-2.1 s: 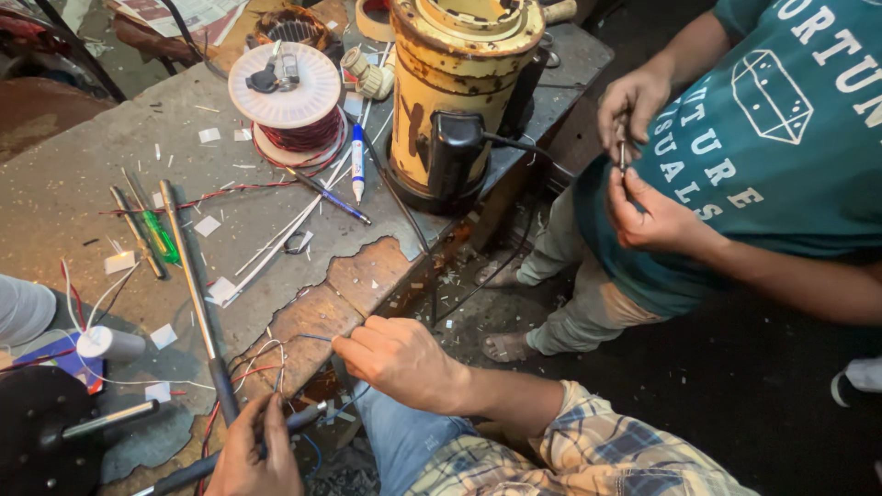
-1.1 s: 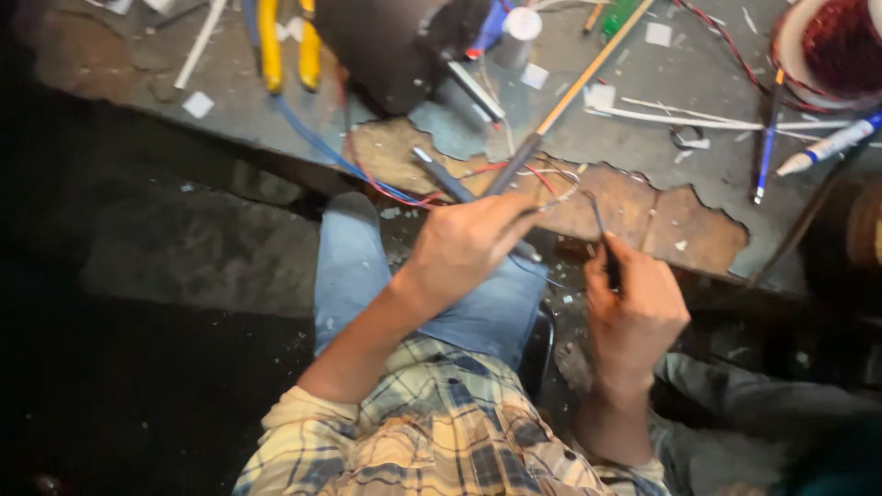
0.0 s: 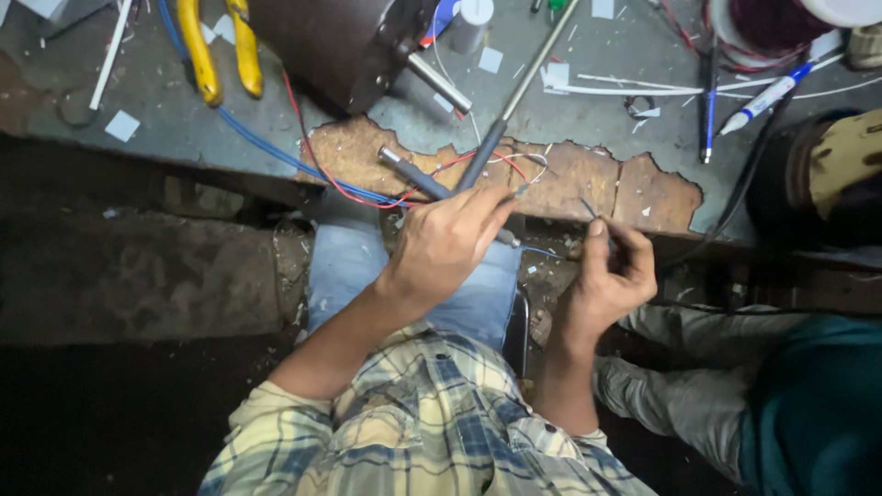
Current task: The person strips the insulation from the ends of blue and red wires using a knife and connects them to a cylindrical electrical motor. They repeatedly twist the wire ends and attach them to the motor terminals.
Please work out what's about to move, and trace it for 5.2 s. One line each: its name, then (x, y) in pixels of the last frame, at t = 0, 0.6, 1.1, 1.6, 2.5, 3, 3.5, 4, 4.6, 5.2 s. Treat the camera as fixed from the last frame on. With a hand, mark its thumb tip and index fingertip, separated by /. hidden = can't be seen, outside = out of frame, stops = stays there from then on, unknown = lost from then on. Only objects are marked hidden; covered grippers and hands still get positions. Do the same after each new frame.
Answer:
right hand: (595, 224)/(602, 226) (589, 198)/(605, 200) (592, 190)/(602, 196) (601, 200)/(616, 203) (589, 198)/(603, 202) stops

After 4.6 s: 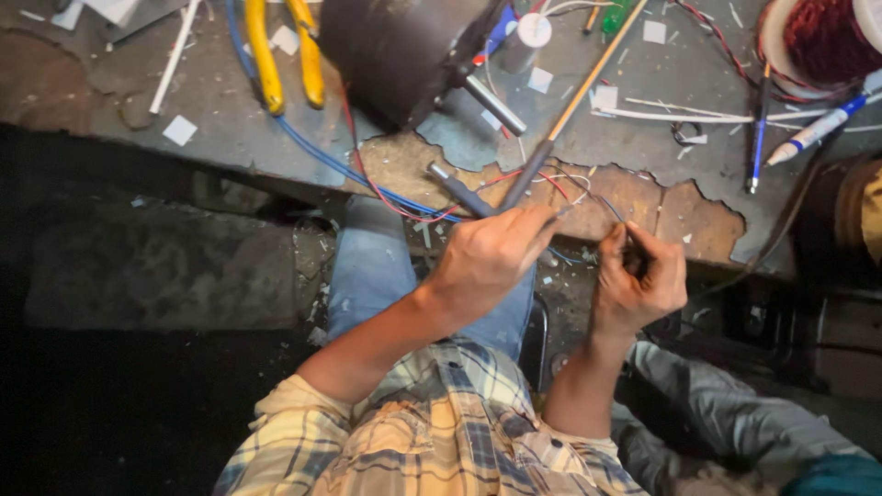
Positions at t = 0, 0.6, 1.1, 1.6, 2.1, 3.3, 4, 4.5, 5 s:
blue twin-lead wire: (379, 193) (383, 191) (376, 185) (378, 181) (376, 185) (390, 232) (211, 226) (123, 227) (132, 208)
left hand: (552, 232)/(546, 213) (554, 231)/(549, 212) (555, 225)/(549, 206) (560, 220)/(558, 199) (557, 223)/(550, 209) (494, 323)/(499, 311) (288, 279)/(269, 260) (226, 218)/(204, 214) (248, 198)/(229, 197)
right hand: (618, 222)/(632, 229) (619, 216)/(633, 225) (619, 213)/(635, 220) (628, 208)/(640, 215) (621, 210)/(634, 220) (576, 315)/(588, 307) (422, 246)/(427, 238) (328, 207)/(334, 205) (314, 191)/(323, 189)

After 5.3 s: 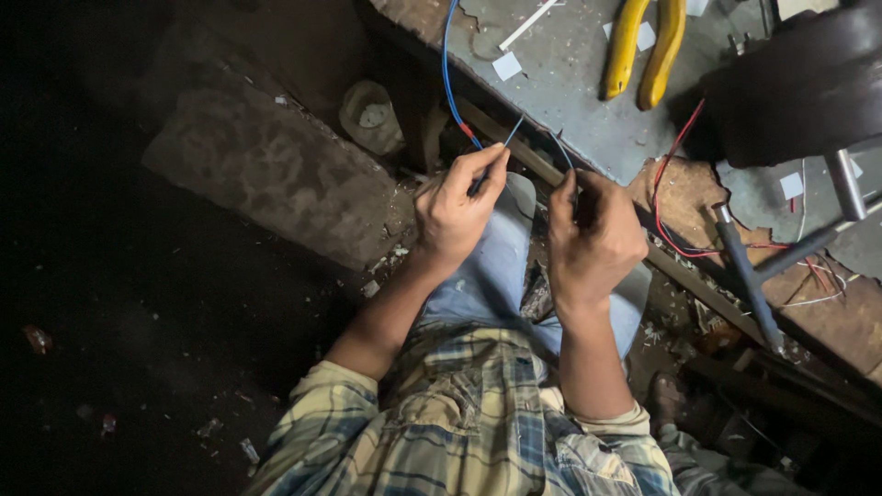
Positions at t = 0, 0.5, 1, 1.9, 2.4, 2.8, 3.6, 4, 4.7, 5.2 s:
blue twin-lead wire: (467, 131) (466, 132) (458, 126) (441, 110) (426, 94) (424, 75) (430, 100) stops
dark cylindrical electric motor: (799, 90) (799, 90) (799, 90) (799, 90) (799, 90) (799, 90) (799, 90) (850, 80) (819, 86) (831, 82)
left hand: (503, 157)/(493, 146) (500, 160)/(491, 151) (494, 159)/(485, 146) (488, 148)/(479, 135) (483, 104)/(475, 90) (458, 98)/(436, 92) (532, 199)/(512, 183) (819, 147)/outside (795, 140)/outside (792, 141)/outside
right hand: (569, 174)/(586, 173) (574, 182)/(588, 179) (567, 175)/(582, 176) (555, 163)/(567, 157) (535, 161)/(550, 154) (563, 190)/(583, 175) (814, 197)/(824, 213) (804, 186)/(835, 192) (800, 177)/(767, 197) (821, 165)/(776, 181)

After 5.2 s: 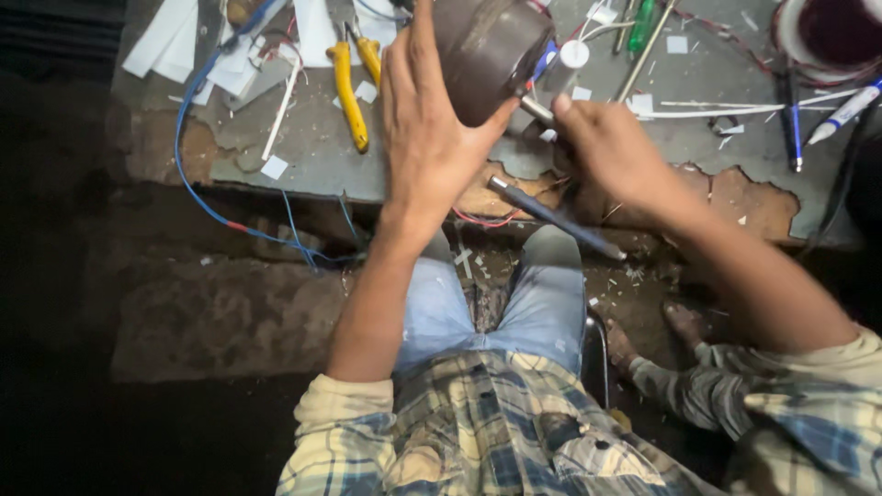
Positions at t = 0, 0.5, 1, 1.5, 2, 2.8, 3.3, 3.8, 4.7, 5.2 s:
dark cylindrical electric motor: (491, 55) (495, 37) (506, 25) (492, 39) (512, 57) (499, 48) (495, 48) (494, 47) (486, 61) (485, 67)
yellow-handled pliers: (356, 72) (356, 72) (356, 72) hidden hidden (569, 15) (541, 42) (754, 17) (744, 79) (744, 79)
left hand: (514, 102)/outside (519, 95)/outside (544, 80)/outside (551, 55)/outside (549, 65)/(454, 7) (547, 91)/(422, 17) (546, 79)/(420, 11) (547, 90)/(417, 19) (528, 98)/(409, 36) (526, 101)/(407, 38)
right hand: (550, 106)/(548, 127) (549, 139)/(568, 110) (551, 48)/(557, 43) (311, 47)/outside (351, 5)/outside (578, 51)/outside (598, 5)/outside (729, 26)/outside (561, 133)/(588, 114) (556, 137)/(573, 136)

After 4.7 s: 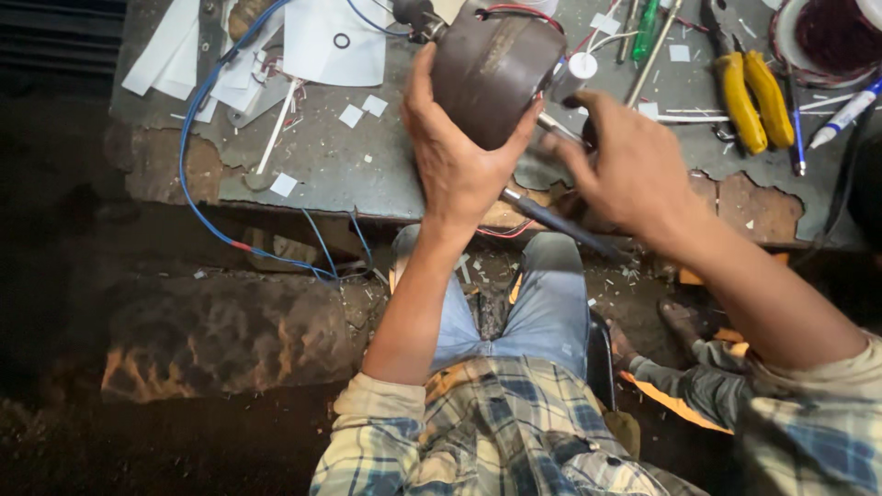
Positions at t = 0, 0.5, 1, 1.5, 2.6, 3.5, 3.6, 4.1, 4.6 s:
blue twin-lead wire: (241, 247) (241, 247) (241, 247) (241, 247) (241, 247) (241, 247) (241, 247) (231, 243) (396, 261)
dark cylindrical electric motor: (496, 72) (493, 76) (491, 76) (498, 69) (492, 71) (478, 100) stops
left hand: (536, 106)/(422, 48) (535, 109)/(419, 51) (532, 108)/(418, 53) (540, 106)/(420, 45) (530, 106)/(419, 49) (370, 250)/(337, 230) (322, 263)/(300, 251) (325, 250)/(307, 237) (456, 310)/(452, 293)
right hand: (568, 139)/(593, 120) (562, 143)/(578, 141) (557, 155)/(570, 123) (563, 109)/(564, 117) (558, 149)/(568, 127) (613, 247)/(610, 240) (552, 278)/(551, 268) (342, 247)/(348, 222) (580, 337)/(590, 318)

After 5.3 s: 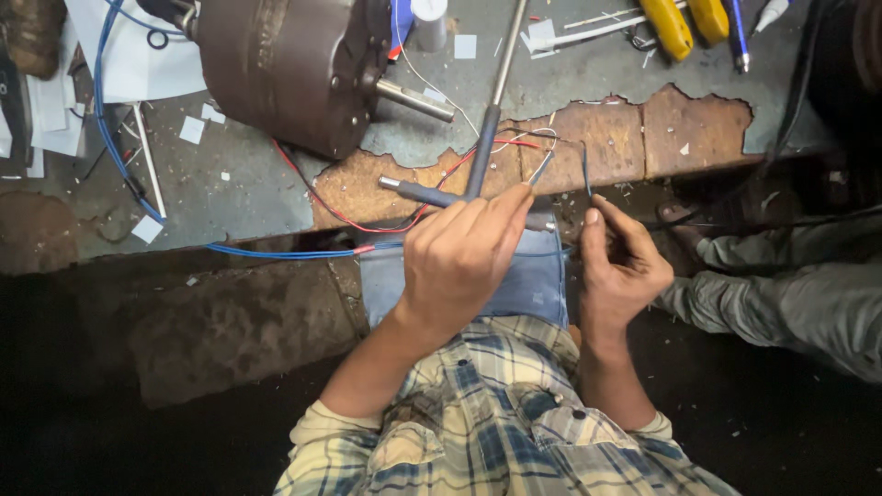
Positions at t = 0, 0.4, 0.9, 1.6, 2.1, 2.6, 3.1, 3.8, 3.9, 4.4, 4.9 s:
blue twin-lead wire: (362, 251) (364, 250) (361, 248) (361, 248) (362, 247) (362, 248) (227, 299) (162, 286) (165, 284) (164, 277) (162, 274)
left hand: (524, 208)/(520, 186) (524, 201)/(519, 180) (525, 202)/(521, 175) (525, 201)/(519, 173) (526, 199)/(518, 175) (526, 210)/(519, 186) (251, 331)/(229, 331) (221, 287)/(198, 288) (224, 287)/(201, 288) (217, 273)/(199, 275) (220, 250)/(204, 249)
right hand: (593, 212)/(602, 197) (590, 210)/(597, 194) (587, 209)/(597, 194) (585, 208)/(594, 192) (586, 209)/(595, 193) (594, 213)/(603, 204) (439, 274)/(441, 254) (312, 265)/(313, 255) (312, 262)/(312, 252) (299, 255)/(300, 245) (290, 256)/(290, 245)

